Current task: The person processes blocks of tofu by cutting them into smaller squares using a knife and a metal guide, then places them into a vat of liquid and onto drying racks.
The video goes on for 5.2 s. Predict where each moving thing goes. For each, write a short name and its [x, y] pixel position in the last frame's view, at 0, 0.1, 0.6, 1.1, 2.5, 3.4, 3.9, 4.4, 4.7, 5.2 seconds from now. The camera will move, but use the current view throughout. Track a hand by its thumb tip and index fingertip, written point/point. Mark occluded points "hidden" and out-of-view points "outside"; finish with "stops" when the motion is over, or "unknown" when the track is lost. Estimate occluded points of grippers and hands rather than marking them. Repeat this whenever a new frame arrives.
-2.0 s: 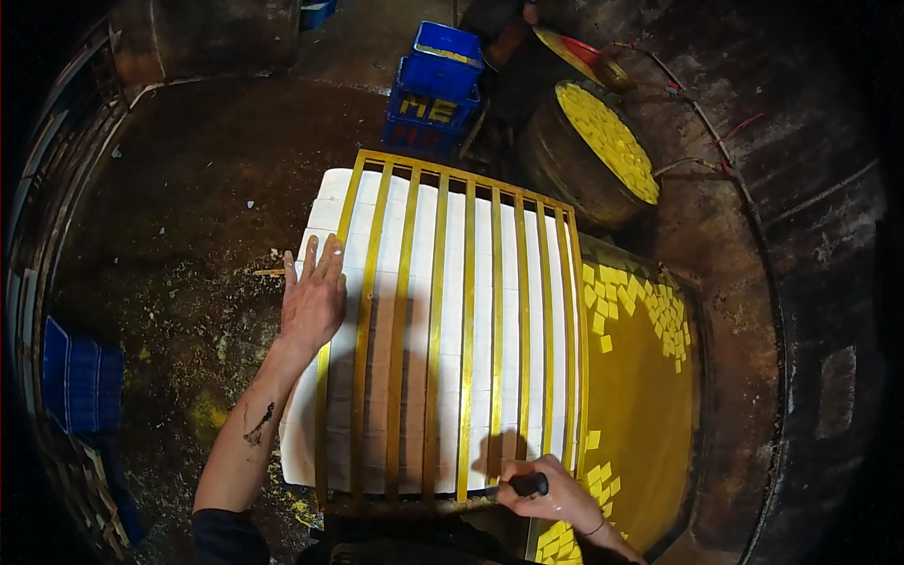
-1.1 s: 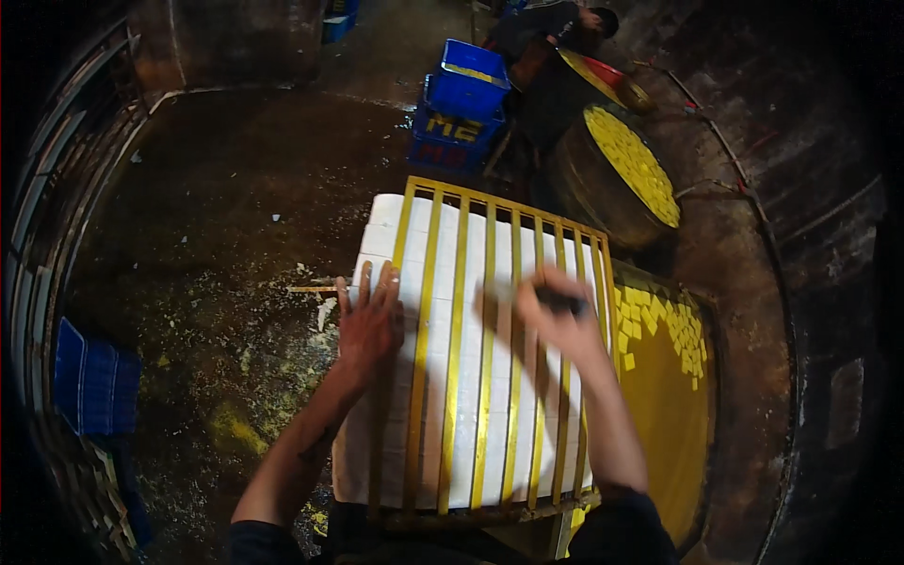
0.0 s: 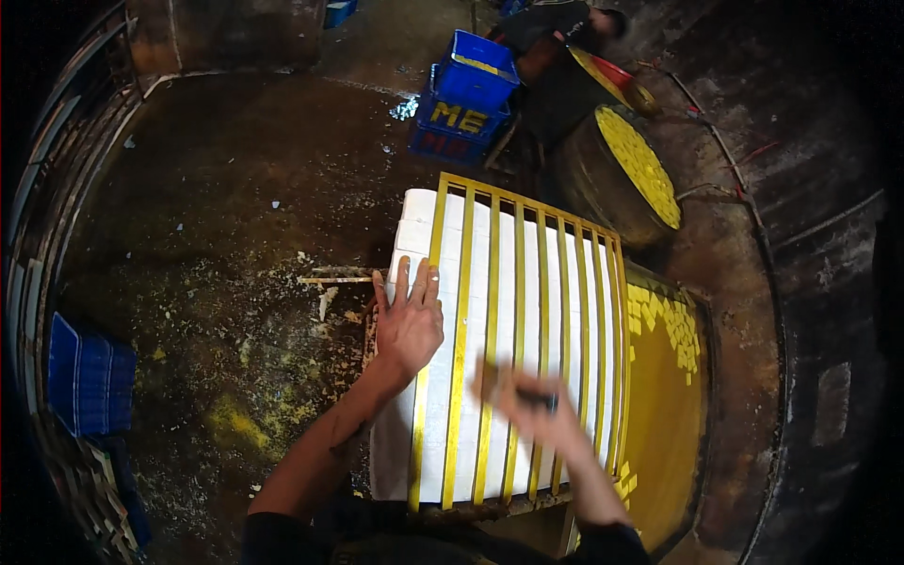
yellow slatted cutting guide: [520, 342] [537, 346] [535, 347] [523, 341] [520, 364] [544, 379] [455, 535] [371, 512] hidden hidden
black-handled knife: [531, 398] [523, 492] [518, 215] [503, 257] [427, 533] hidden hidden hidden hidden hidden
white tofu slab: [497, 346] [497, 346] [497, 346] [497, 346] [497, 346] [497, 346] [497, 346] [497, 346] [497, 346] [506, 370]
small white tofu square: hidden hidden hidden hidden hidden hidden hidden hidden [371, 474] [387, 500]
left hand: [436, 305]/[430, 272] [455, 305]/[449, 272] [458, 310]/[452, 277] [442, 308]/[435, 273] [451, 427]/[460, 378] [547, 183]/[545, 179] [345, 532]/[368, 524] [296, 365]/[316, 360] [314, 243]/[326, 237] [410, 197]/[415, 195]
right hand: [499, 394]/[506, 401] [504, 497]/[509, 494] [497, 213]/[510, 220] [479, 253]/[492, 261] [419, 516]/[423, 516] [434, 550]/[428, 535] [408, 534]/[423, 532] [365, 508]/[372, 506] [389, 529]/[396, 527] [396, 501]/[403, 514]

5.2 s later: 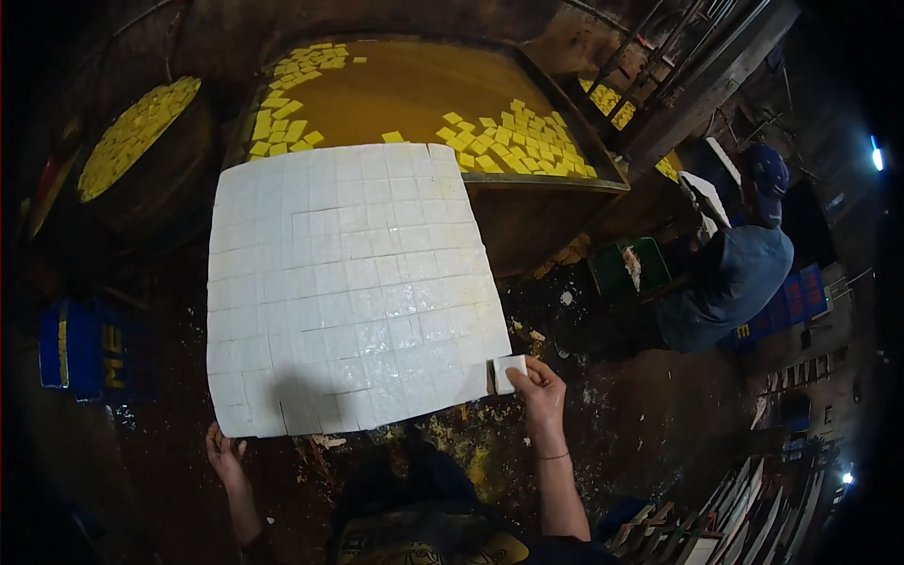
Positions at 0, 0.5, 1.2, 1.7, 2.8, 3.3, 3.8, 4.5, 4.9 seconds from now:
white tofu slab: [353, 290] [347, 286] [367, 186] [392, 173] [389, 96] hidden hidden hidden hidden
brown wooden board: hidden hidden hidden [390, 196] [377, 97] [310, 74] [344, 37] [375, 279] [357, 344]
small white tofu square: [510, 373] [490, 344] [490, 344] [490, 344] hidden hidden hidden hidden hidden
left hand: [223, 432]/[217, 424] [215, 412]/[227, 388] [233, 238]/[248, 225] [257, 187]/[289, 187] [259, 297]/[241, 286] [260, 300]/[243, 302] [307, 183]/[275, 175] [318, 394]/[373, 370] [383, 405]/[364, 392]
right hand: [511, 371]/[519, 357] [492, 367]/[476, 353] [501, 226]/[487, 213] [506, 181]/[498, 171] [366, 95]/[388, 75] [294, 111]/[295, 84] [384, 25]/outside [420, 451]/[372, 436] [427, 328]/[413, 309]

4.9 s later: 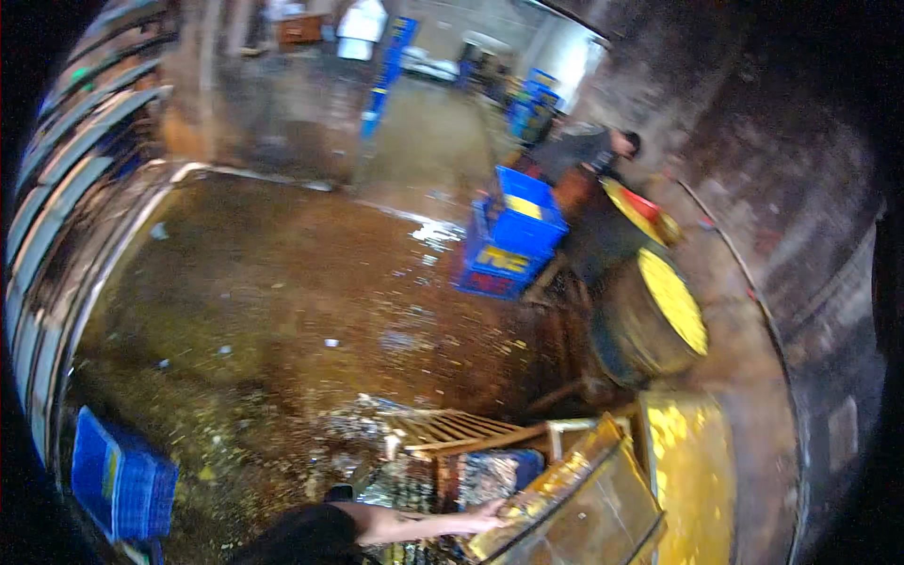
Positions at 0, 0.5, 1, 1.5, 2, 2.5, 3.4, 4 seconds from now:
brown wooden board: [586, 508] [274, 391] [87, 336] [79, 250] [101, 179] [127, 142] [135, 155] [135, 153]
left hand: [517, 522]/[512, 507] [235, 441]/[246, 426] [88, 416]/[94, 413] [61, 327]/[62, 325] [74, 218]/[78, 220] [106, 174]/[108, 178] [113, 181]/[113, 184] [107, 177]/[103, 183]
right hand: [617, 548]/[621, 540] [346, 431]/[354, 423] [162, 295]/[170, 294] [140, 221]/[150, 224] [162, 166]/[169, 169] [176, 131]/[181, 133] [162, 139]/[166, 139] [143, 157]/[141, 158]

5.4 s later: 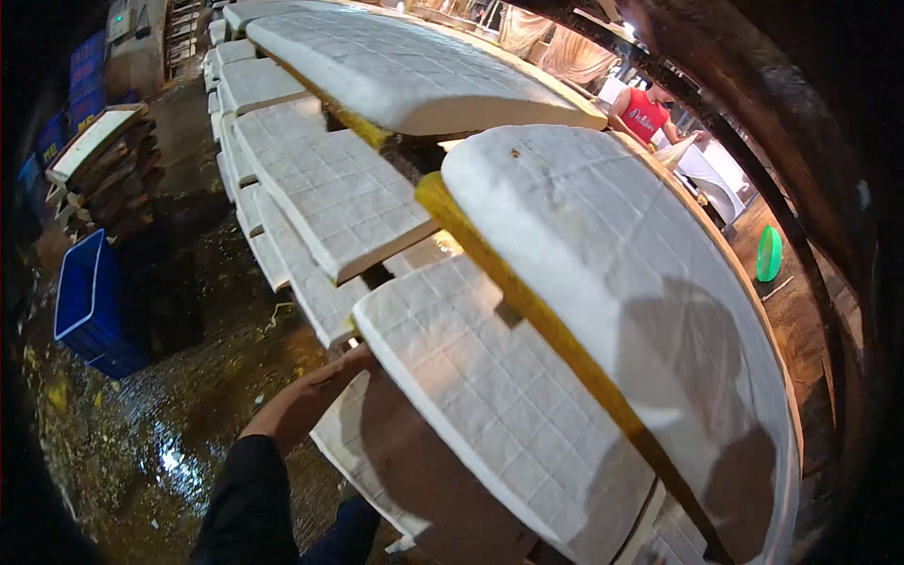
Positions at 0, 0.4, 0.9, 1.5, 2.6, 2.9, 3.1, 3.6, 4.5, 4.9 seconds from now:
white tofu slab with yellow stains on a board: [417, 473] [345, 546] [127, 546] hidden hidden hidden hidden hidden hidden hidden
left hand: [414, 342]/[415, 333] [235, 497]/[228, 487] unknown
right hand: [561, 480]/[545, 473] [525, 538]/[498, 524] [113, 466]/[115, 462] unknown

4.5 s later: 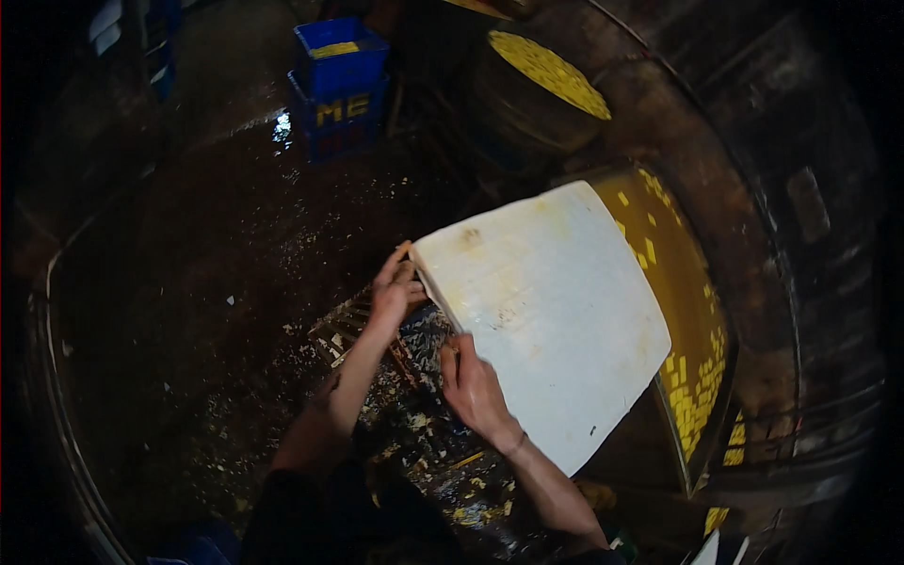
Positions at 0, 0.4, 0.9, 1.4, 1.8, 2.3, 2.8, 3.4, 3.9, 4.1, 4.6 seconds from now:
black-handled knife: [452, 332] [435, 283] [502, 399] [542, 476] [493, 491] [621, 464] [654, 369] [656, 361] [623, 411] [603, 433] [549, 474]
tofu edge trimming: hidden hidden [472, 340] [520, 442] [475, 431] hidden hidden hidden hidden hidden hidden
tofu edge trimming: hidden hidden hidden hidden hidden hidden hidden hidden [630, 381] [611, 405] [564, 461]
left hand: [409, 265]/[408, 243] [431, 264]/[429, 245] [476, 334]/[467, 332] [525, 436]/[519, 434] [461, 415]/[473, 417] [509, 287]/[506, 274] [610, 392]/[624, 374] [665, 359]/[662, 351] [631, 384]/[633, 371] [615, 400]/[619, 392] [564, 464]/[557, 454]
right hand: [445, 353]/[455, 345] [436, 301]/[447, 299] [503, 415]/[511, 417] [546, 492]/[552, 482] [496, 504]/[500, 496] [600, 486]/[606, 479] [646, 377]/[644, 376] [647, 367]/[649, 365] [611, 424]/[616, 421] [588, 448]/[601, 443] [530, 490]/[553, 484]

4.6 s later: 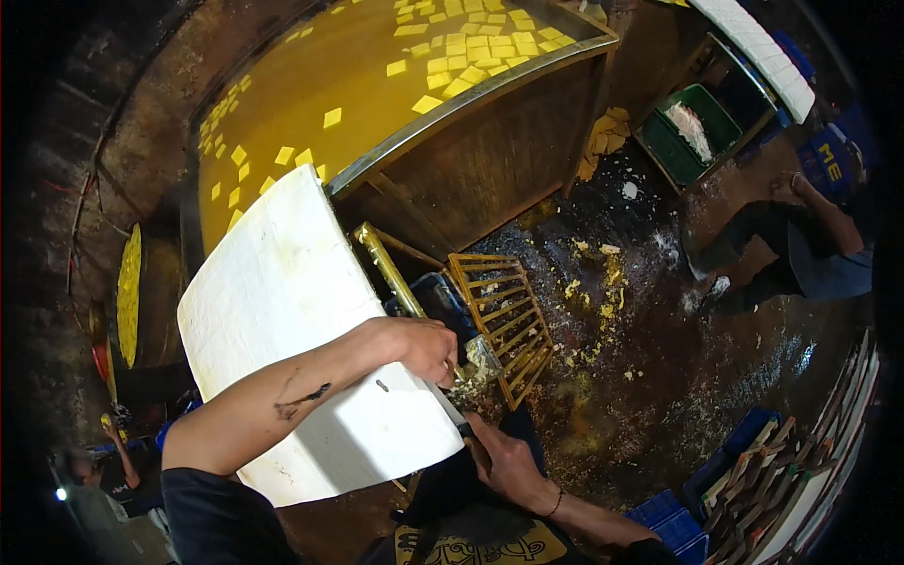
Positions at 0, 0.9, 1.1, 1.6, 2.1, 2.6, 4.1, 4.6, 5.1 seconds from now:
yellow slatted cutting guide: [503, 322] [503, 322] [503, 322] [503, 322] [503, 322] [503, 322] [461, 422] [357, 538] [282, 493]
black-handled knife: [455, 417] [431, 555] [384, 548] [202, 373] [190, 326] [222, 409] hidden [439, 513] [422, 469]
tofu edge trimming: [452, 373] [359, 496] hidden hidden hidden hidden hidden hidden hidden
left hand: [450, 386]/[442, 378] [341, 486]/[355, 478] [341, 452]/[344, 449] [213, 379]/[220, 362] [217, 306]/[210, 287] [215, 366]/[220, 364] [402, 441]/[384, 433] [284, 552]/[293, 540] [277, 541]/[285, 529]
right hand: [472, 445]/[470, 415] outside/[445, 562] outside/[402, 558] [209, 385]/[214, 379] [195, 338]/[196, 333] [228, 427]/[225, 421] [476, 553]/[483, 548] [436, 513]/[426, 504] [397, 477]/[407, 471]

